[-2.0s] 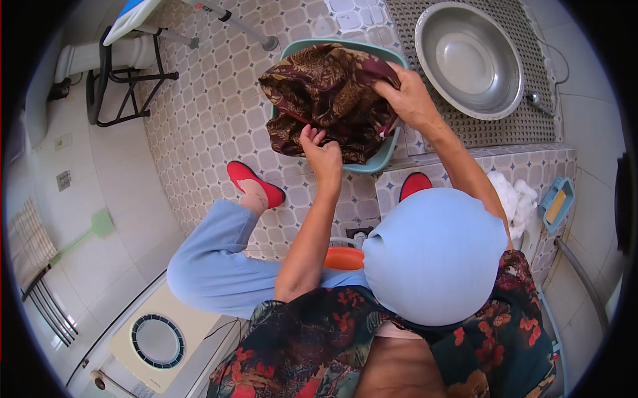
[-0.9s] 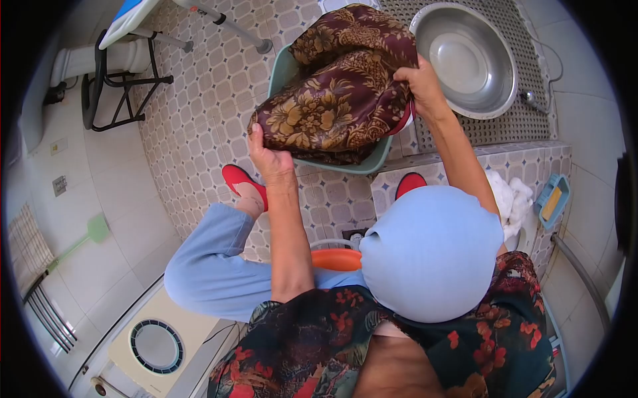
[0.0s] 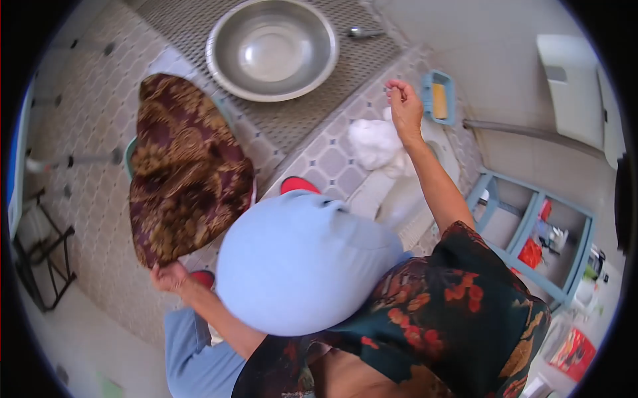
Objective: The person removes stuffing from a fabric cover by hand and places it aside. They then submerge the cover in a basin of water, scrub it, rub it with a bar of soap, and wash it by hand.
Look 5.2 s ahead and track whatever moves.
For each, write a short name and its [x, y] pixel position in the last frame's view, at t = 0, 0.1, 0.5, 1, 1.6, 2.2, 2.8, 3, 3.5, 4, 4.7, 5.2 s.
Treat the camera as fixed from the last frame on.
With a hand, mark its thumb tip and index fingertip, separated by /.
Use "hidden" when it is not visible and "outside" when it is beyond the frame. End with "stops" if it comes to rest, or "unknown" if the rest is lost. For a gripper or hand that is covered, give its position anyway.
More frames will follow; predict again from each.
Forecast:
maroon and gold floral fabric cover: [186, 169] [187, 169] [186, 173] [177, 191] [175, 185] [156, 182] [154, 229] [156, 249] [185, 189] [169, 194] [177, 216] [180, 205]
yellow bar of soap: [439, 100] [439, 100] [442, 92] [441, 89] [448, 91] [142, 245] [120, 212] [146, 214] [170, 132] [219, 86] [177, 161] [182, 148]
left hand: [154, 266]/[146, 246] [158, 266]/[150, 246] [162, 261]/[161, 253] [135, 263]/[132, 251] [138, 264]/[136, 246] [130, 263]/[132, 253] [138, 290]/[131, 282] [154, 337]/[138, 325] [150, 204]/[124, 206] [203, 161]/[200, 158] [168, 265]/[163, 268] [166, 246]/[164, 246]
right hand: [393, 89]/[391, 82] [430, 93]/[430, 86] [437, 99]/[446, 90] [436, 93]/[447, 83] [448, 89]/[451, 85] [159, 248]/[134, 227] [134, 211]/[121, 191] [163, 219]/[144, 215] [184, 94]/[172, 113] [244, 52]/[223, 62] [194, 173]/[175, 166] [202, 133]/[190, 131]

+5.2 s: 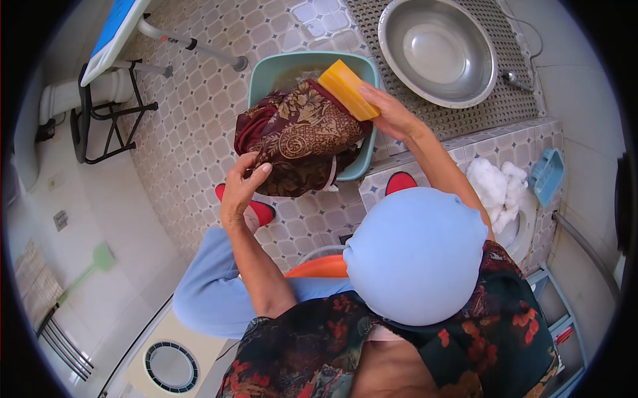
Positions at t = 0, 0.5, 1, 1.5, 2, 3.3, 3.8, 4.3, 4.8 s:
maroon and gold floral fabric cover: [301, 137] [298, 147] [279, 123] [289, 124] [304, 119] [283, 131] [292, 141] [306, 139] [300, 132]
yellow bar of soap: [349, 91] [292, 106] [308, 87] [390, 110] [558, 183] [545, 178] stops
left hand: [265, 165]/[261, 163] [244, 112]/[262, 103] [226, 112]/[240, 107] [241, 126]/[242, 121] [261, 120]/[253, 119] [237, 117]/[247, 109] [277, 110]/[291, 101] [272, 116]/[281, 111] [258, 126]/[256, 117]
right hand: [361, 88]/[345, 80] [293, 130]/[283, 99] [310, 101]/[310, 68] [395, 103]/[384, 91] [555, 182]/[559, 181] [292, 115]/[279, 87] [280, 110]/[290, 111] [308, 107]/[294, 86] [328, 113]/[325, 90]

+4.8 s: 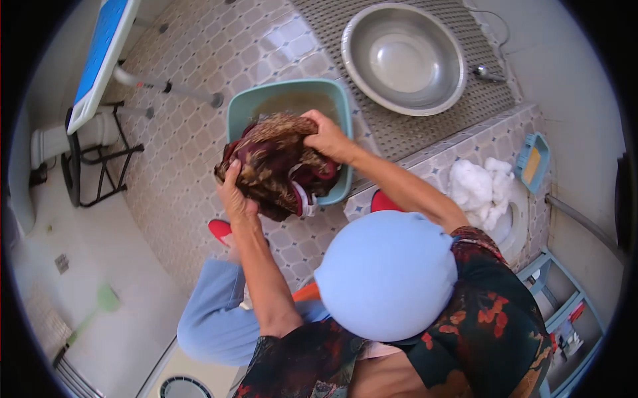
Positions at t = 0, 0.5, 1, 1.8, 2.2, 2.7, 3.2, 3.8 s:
maroon and gold floral fabric cover: [279, 164] [286, 171] [287, 171] [285, 137] [291, 145] [297, 147] [291, 144] [291, 158]
left hand: [238, 163]/[235, 155] [255, 151]/[271, 145] [264, 145]/[273, 145] [261, 160]/[258, 158] [244, 153]/[249, 137] [252, 148]/[264, 134] [236, 159]/[245, 145] [266, 153]/[279, 151]
right hand: [303, 141]/[298, 118] [254, 132]/[265, 134] [283, 118]/[289, 117] [290, 74]/[287, 69] [239, 182]/[252, 170] [249, 164]/[261, 157] [246, 189]/[237, 172] [263, 129]/[277, 127]

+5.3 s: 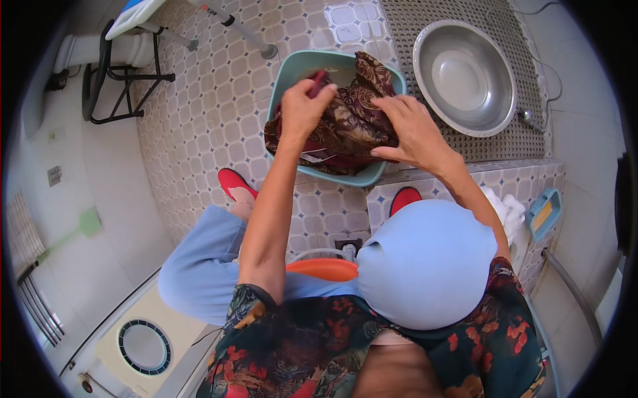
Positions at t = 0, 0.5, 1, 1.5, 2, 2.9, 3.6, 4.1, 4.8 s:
maroon and gold floral fabric cover: [339, 121] [328, 117] [340, 120] [331, 120] [297, 128] [338, 136] [297, 128] [340, 129] [340, 131]
left hand: [332, 89]/[322, 93] [287, 110]/[286, 105] [314, 101]/[327, 98] [279, 103]/[303, 96] [217, 137]/[213, 103] [291, 92]/[305, 88] [167, 132]/[191, 97] [264, 97]/[266, 91] [285, 98]/[290, 105]
right hand: [379, 152]/[379, 115] [341, 91]/[328, 83] [308, 108]/[318, 101] [329, 96]/[336, 94] [309, 134]/[291, 106] [302, 103]/[308, 102] [294, 127]/[263, 100] [286, 123]/[269, 113] [303, 86]/[312, 89]

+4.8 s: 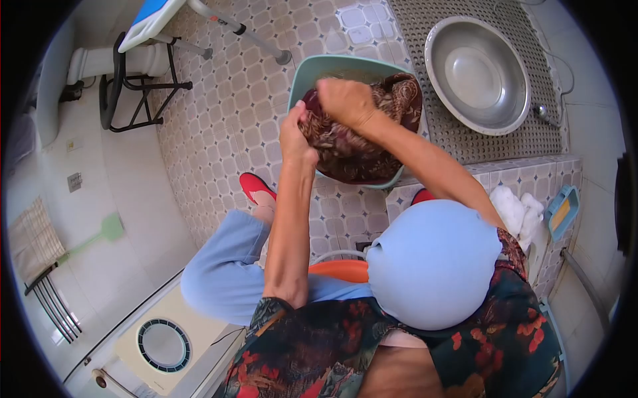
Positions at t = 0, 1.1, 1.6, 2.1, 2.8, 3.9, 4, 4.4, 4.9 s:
maroon and gold floral fabric cover: [357, 134] [313, 130] [324, 121] [329, 132] [358, 135] [350, 141] [335, 140] [342, 126] [348, 122]
left hand: [301, 103]/[307, 111] [222, 147]/[225, 117] [246, 119]/[257, 101] [245, 111]/[251, 105] [309, 104]/[321, 99] [314, 120]/[310, 111] [280, 112]/[280, 98] [289, 116]/[268, 105] [339, 130]/[321, 91]
right hand: [318, 91]/[327, 93] [337, 136]/[325, 123] [329, 92]/[316, 70] [325, 104]/[325, 91] [316, 94]/[322, 97] [354, 146]/[336, 105] [371, 144]/[355, 108] [380, 101]/[383, 80] [360, 143]/[361, 118]

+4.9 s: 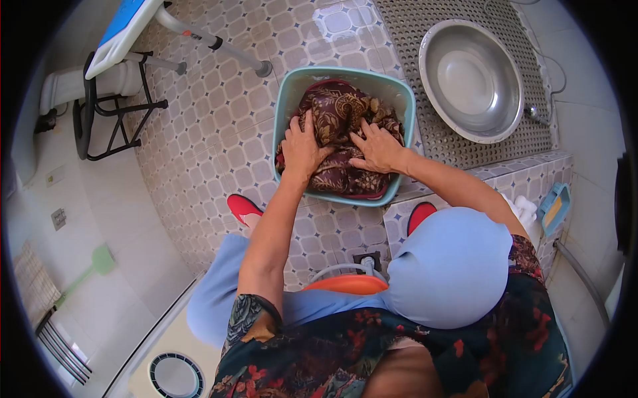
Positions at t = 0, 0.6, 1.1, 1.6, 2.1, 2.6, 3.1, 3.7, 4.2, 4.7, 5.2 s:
maroon and gold floral fabric cover: [339, 139] [339, 139] [334, 139] [341, 147] [338, 152] [311, 196] [305, 184] [328, 205] [330, 218] [321, 208] [329, 156]
left hand: [330, 148]/[309, 108] [314, 119]/[306, 114] [350, 187]/[333, 146] [349, 143]/[337, 130] [311, 149]/[311, 124] [289, 159]/[268, 113] [264, 164]/[242, 113] [222, 127]/[235, 135] [279, 134]/[297, 112] [230, 128]/[252, 143] [304, 154]/[298, 139]
right hand: [353, 160]/[352, 133] [349, 112]/[354, 105] [353, 185]/[358, 168] [341, 129]/[346, 127] [370, 139]/[359, 118] [313, 164]/[321, 134] [341, 175]/[342, 131] [231, 197]/[221, 169] [267, 200]/[273, 190] [274, 194]/[280, 136] [291, 76]/[302, 58]

